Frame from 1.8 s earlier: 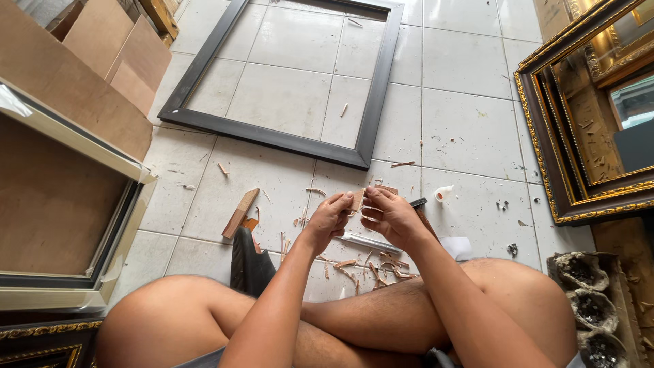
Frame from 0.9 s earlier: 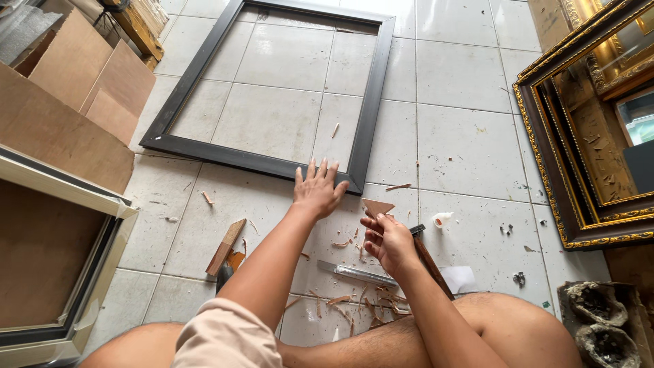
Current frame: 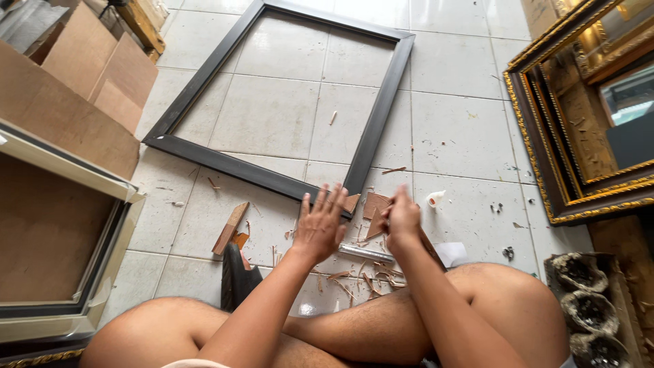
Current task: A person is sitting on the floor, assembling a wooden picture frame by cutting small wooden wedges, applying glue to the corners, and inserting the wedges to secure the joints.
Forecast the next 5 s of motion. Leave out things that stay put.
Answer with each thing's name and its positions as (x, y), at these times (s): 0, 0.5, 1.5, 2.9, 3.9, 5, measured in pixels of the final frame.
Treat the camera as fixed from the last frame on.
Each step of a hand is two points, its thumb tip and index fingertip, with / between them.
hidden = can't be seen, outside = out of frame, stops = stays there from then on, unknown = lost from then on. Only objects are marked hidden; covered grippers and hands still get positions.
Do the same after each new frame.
triangular wooden wedge: (352, 202) (347, 202) (318, 189) (317, 189) (307, 185) (311, 193)
small white glue bottle: (434, 198) (437, 195) (359, 205) (362, 202) (350, 209) (348, 208)
left hand: (343, 226)/(345, 190) (350, 233)/(344, 194) (335, 232)/(327, 194) (335, 231)/(327, 194) (312, 209)/(304, 191) (319, 203)/(308, 190)
right hand: (404, 187)/(389, 201) (414, 201)/(438, 186) (354, 209)/(357, 213) (357, 205)/(363, 212) (345, 211)/(352, 222) (344, 209)/(354, 221)

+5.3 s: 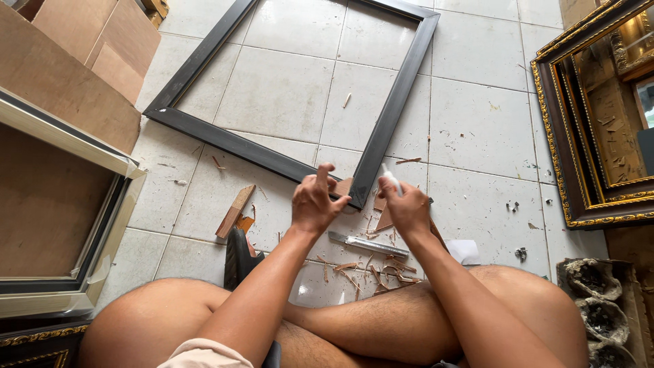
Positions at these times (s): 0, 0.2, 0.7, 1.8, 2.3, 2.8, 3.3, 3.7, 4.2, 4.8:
black picture frame: (301, 82) (301, 82) (301, 82) (301, 82) (301, 82) (299, 83) (307, 62) (327, 71) (315, 71) (315, 71)
triangular wooden wedge: (343, 187) (353, 188) (358, 191) (361, 193) (358, 193) (458, 71) stops
triangular wooden wedge: (384, 220) (384, 220) (384, 220) (384, 220) (384, 220) (384, 220) (384, 220) (384, 220) (384, 220) (353, 224)
small white glue bottle: (391, 181) (396, 181) (404, 177) (459, 184) (451, 184) stops
left hand: (346, 200)/(334, 172) (354, 203)/(343, 174) (360, 206)/(350, 175) (362, 228)/(355, 198) (359, 232)/(352, 197) (318, 201)/(312, 157) (372, 155)/(335, 133) (418, 93)/(400, 89) (332, 193)/(323, 175) (338, 258)/(335, 248)
right hand: (382, 178)/(380, 198) (386, 174)/(382, 194) (396, 169)/(388, 187) (451, 191)/(475, 184) (373, 214)/(355, 197) (395, 182)/(392, 175) (347, 183)/(336, 186) (367, 169)/(388, 163) (380, 170)/(385, 155) (368, 231)/(388, 208)

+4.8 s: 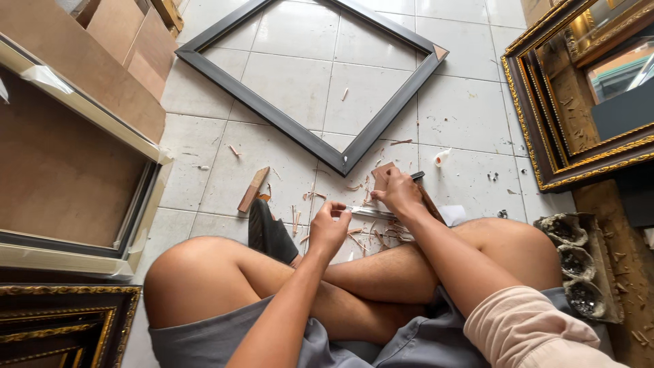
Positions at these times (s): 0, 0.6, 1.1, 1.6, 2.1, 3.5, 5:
triangular wooden wedge: (360, 187) (336, 195) (319, 198) (323, 199) (322, 199) (322, 208) (349, 196)
silver utility knife: (368, 212) (352, 207) (353, 201) (345, 209) (354, 200) (343, 210) (373, 175)
left hand: (349, 214)/(346, 208) (328, 192)/(334, 187) (316, 201)/(319, 198) (322, 203)/(327, 201) (321, 196)/(326, 200) (319, 204)/(322, 211) (348, 192)/(341, 214)
right hand: (372, 195)/(388, 176) (359, 209)/(357, 199) (361, 216)/(364, 208) (358, 216)/(359, 221) (356, 206)/(354, 210) (347, 214)/(356, 224) (357, 187)/(358, 188)

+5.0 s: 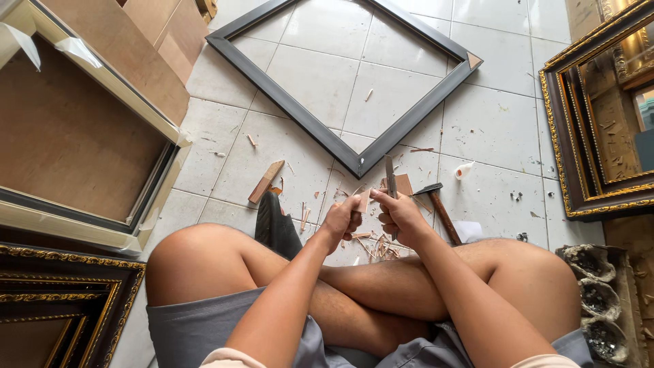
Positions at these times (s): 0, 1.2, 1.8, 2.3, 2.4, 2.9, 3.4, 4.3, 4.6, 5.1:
triangular wooden wedge: (363, 200) (330, 203) (332, 203) (332, 203) (332, 203) (334, 204) (333, 206) (341, 185) (368, 174) (360, 160)
silver utility knife: (390, 182) (355, 214) (355, 214) (355, 214) (355, 215) (355, 217) (352, 215) (384, 219) stops
left hand: (362, 197)/(352, 218) (326, 202)/(331, 205) (327, 202)/(332, 206) (326, 203)/(332, 206) (326, 202)/(332, 206) (325, 203)/(333, 211) (325, 204)/(331, 211) (341, 193)/(341, 192) (358, 168)/(346, 164) (345, 160)/(343, 156)
right hand: (372, 192)/(373, 194) (363, 218)/(368, 224) (362, 219)/(367, 225) (362, 219)/(367, 225) (362, 219)/(367, 226) (358, 220)/(366, 233) (353, 216)/(360, 230) (366, 209)/(379, 206) (366, 179)/(366, 181) (358, 163)/(358, 175)

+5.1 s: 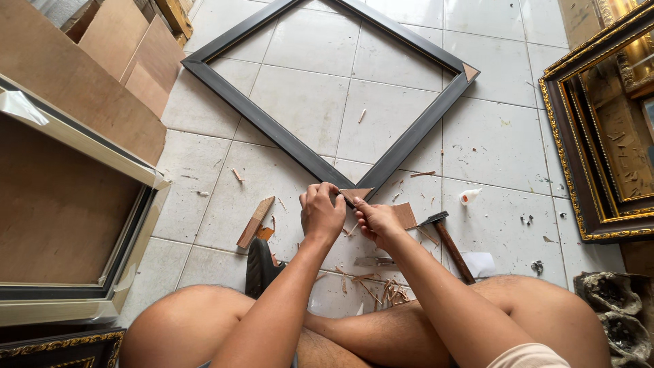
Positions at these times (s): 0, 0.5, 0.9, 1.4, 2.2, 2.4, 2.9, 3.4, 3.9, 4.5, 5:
triangular wooden wedge: (356, 195) (365, 196) (342, 185) (343, 181) (336, 180) (337, 178) (338, 176) (337, 180) (320, 176) stops
small white glue bottle: (469, 196) (469, 196) (469, 191) (386, 186) (373, 203) (374, 208) (374, 198) (375, 201) (362, 200) (353, 199) (359, 201)
left hand: (340, 199)/(337, 194) (359, 237)/(358, 199) (349, 229)/(337, 189) (364, 218)/(353, 185) (350, 217)/(343, 181) (350, 217)/(344, 182) (345, 207)/(342, 180) (338, 194)/(337, 187) (327, 184)/(313, 173) stops
right hand: (354, 197)/(354, 209) (508, 181)/(503, 190) (458, 188)/(467, 189) (377, 188)/(377, 188) (368, 205)/(373, 212) (371, 209)/(375, 217) (369, 200)/(374, 209) (370, 204)/(376, 215) (357, 202)/(365, 212) (349, 200)/(362, 215) (355, 202)/(366, 218)

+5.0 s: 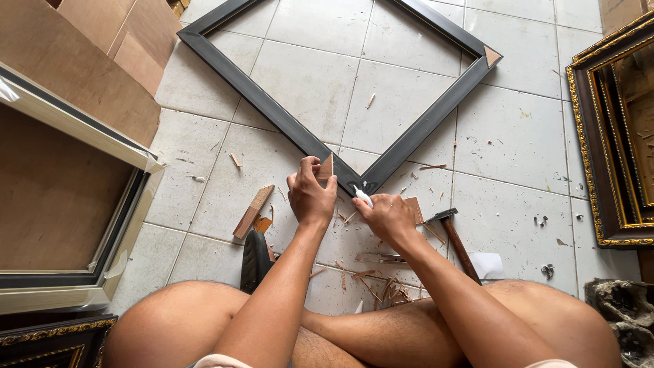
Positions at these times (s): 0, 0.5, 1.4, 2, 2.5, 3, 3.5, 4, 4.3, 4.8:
triangular wooden wedge: (326, 168) (364, 185) stops
small white glue bottle: (363, 196) (412, 182) (477, 179) (469, 184) stops
left hand: (333, 179)/(318, 162) (361, 198)/(359, 176) (363, 195)/(355, 171) (362, 218)/(359, 189) (358, 221)/(358, 191) (348, 215)/(357, 193) (346, 191)/(344, 190) (334, 178)/(334, 184) (362, 205)/(363, 191) (361, 207)/(357, 193)
right hand: (359, 197)/(369, 214) (405, 178)/(402, 205) (469, 179)/(480, 174) (393, 213)/(377, 184) (387, 213)/(363, 189) (392, 208)/(366, 190) (400, 184)/(396, 171) (397, 179)/(395, 170) (382, 180)/(382, 177) (381, 183)/(387, 196)

